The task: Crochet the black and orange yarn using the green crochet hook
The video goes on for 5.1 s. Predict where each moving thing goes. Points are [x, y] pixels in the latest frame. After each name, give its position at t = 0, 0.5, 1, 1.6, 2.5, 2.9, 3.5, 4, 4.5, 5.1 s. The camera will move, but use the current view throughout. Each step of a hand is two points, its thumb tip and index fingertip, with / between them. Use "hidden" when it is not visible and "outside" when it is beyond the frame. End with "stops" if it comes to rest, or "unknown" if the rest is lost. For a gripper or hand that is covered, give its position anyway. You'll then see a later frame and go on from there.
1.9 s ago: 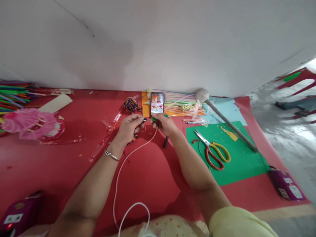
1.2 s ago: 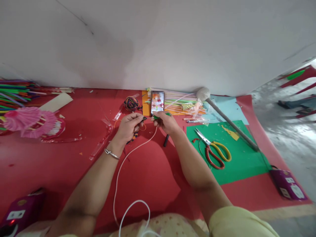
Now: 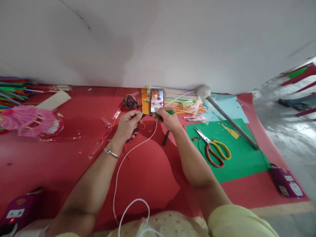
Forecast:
green crochet hook: [164, 113] [160, 116] [146, 101] [147, 101] [156, 105] [164, 111] [164, 113] [155, 121] [157, 121] [157, 119]
black band with black and orange crochet: [144, 116] [142, 117] [134, 115] [134, 115] [139, 116] [142, 116] stops
left hand: [143, 115]/[142, 117] [142, 116]/[140, 117] [134, 111]/[131, 113] [134, 111]/[131, 113] [140, 114]/[137, 116] [143, 115]/[140, 117] [143, 116]/[143, 115] [142, 114]/[141, 113] [140, 112]/[140, 116] [136, 111]/[136, 110]
right hand: [156, 107]/[155, 117] [153, 117]/[151, 116] [161, 108]/[158, 101] [160, 106]/[158, 99] [152, 111]/[150, 111] [150, 109]/[149, 116] [149, 111]/[152, 118] [144, 118]/[143, 115] [145, 117]/[142, 116] [145, 114]/[147, 120]

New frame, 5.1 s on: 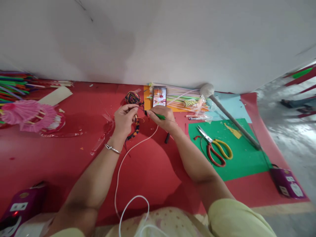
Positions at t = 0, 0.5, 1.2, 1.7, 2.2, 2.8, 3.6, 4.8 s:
green crochet hook: [160, 117] [164, 110] [163, 113] [159, 117] [159, 118] [158, 118] stops
left hand: [138, 108]/[138, 107] [141, 112]/[140, 108] [145, 112]/[138, 98] [144, 111]/[135, 98] [145, 109]/[135, 95] [145, 109]/[135, 95] [138, 107]/[133, 98] [144, 111]/[130, 95]
right hand: [148, 111]/[149, 117] [151, 102]/[152, 108] [152, 103]/[150, 110] [148, 107]/[146, 114] [149, 108]/[146, 113] [147, 109]/[145, 114] stops

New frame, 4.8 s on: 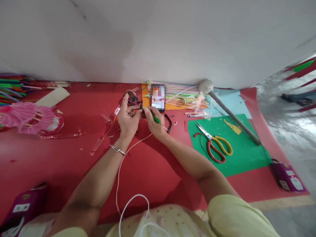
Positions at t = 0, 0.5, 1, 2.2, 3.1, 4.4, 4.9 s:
green crochet hook: [156, 119] [156, 120] [156, 118] [163, 108] [164, 125] [164, 119] [158, 113]
black band with black and orange crochet: [143, 113] [142, 111] [142, 112] [147, 111] [150, 116] [149, 114] [144, 114]
left hand: [142, 109]/[128, 94] [143, 108]/[128, 93] [142, 110]/[136, 95] [149, 111]/[142, 99] [152, 116]/[145, 101] [149, 113]/[145, 100] [144, 113]/[142, 97]
right hand: [145, 109]/[143, 112] [144, 113]/[143, 113] [143, 118]/[143, 112] [151, 104]/[153, 105] [152, 122]/[150, 118] [153, 118]/[149, 115] [163, 103]/[160, 95]

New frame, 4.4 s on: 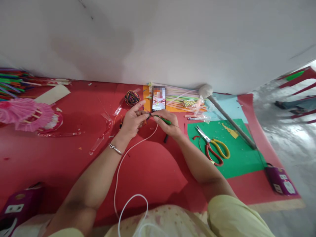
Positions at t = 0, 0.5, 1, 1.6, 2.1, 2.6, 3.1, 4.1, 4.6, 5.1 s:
green crochet hook: [165, 120] [160, 115] [161, 118] [159, 113] [167, 122] [168, 124] [163, 129] stops
black band with black and orange crochet: [150, 115] [145, 115] [147, 117] [145, 114] [151, 118] [151, 117] [152, 117] [152, 118] [151, 120] [148, 122]
left hand: [151, 115]/[147, 101] [146, 114]/[144, 98] [148, 116]/[146, 100] [145, 113]/[143, 97] [151, 118]/[149, 102] [152, 120]/[147, 102] [153, 119]/[148, 103] [155, 119]/[148, 103] [152, 121]/[151, 108] [150, 123]/[149, 108]
right hand: [155, 119]/[151, 116] [164, 105]/[161, 97] [175, 86]/[170, 83] [160, 109]/[159, 103] [158, 121]/[153, 120] [158, 121]/[153, 118] [157, 125]/[151, 119] [157, 126]/[152, 119] [156, 128]/[151, 121] [157, 129]/[149, 123]

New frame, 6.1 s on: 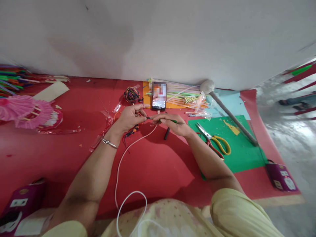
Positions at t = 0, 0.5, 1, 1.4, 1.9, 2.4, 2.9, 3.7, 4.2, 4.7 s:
green crochet hook: [169, 120] [165, 118] [165, 115] [163, 117] [163, 116] [166, 115] stops
black band with black and orange crochet: [149, 118] [148, 117] [150, 112] [147, 114] [147, 114] [149, 113] stops
left hand: [149, 119]/[150, 107] [150, 118]/[151, 105] [150, 113]/[148, 102] [148, 114]/[148, 102] [148, 113]/[148, 102] [149, 113]/[149, 102] [150, 113]/[148, 100] stops
right hand: [162, 121]/[153, 120] [161, 116]/[155, 115] [161, 112]/[155, 111] [157, 119]/[153, 113] [169, 101]/[163, 96] [152, 114]/[150, 113] [152, 113]/[152, 111] stops

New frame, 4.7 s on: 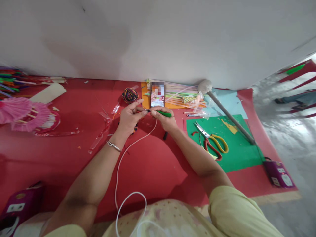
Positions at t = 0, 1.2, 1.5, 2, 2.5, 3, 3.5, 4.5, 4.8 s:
green crochet hook: [164, 113] [159, 110] [159, 110] [161, 113] [164, 111] [164, 110] [164, 111] [164, 111] [165, 109]
right hand: [152, 112]/[151, 111] [160, 107]/[159, 89] [161, 106]/[158, 93] [150, 116]/[148, 111] [152, 109]/[150, 108] [153, 109]/[152, 108] [153, 110]/[151, 108] [156, 111]/[153, 110] [158, 108]/[155, 108]

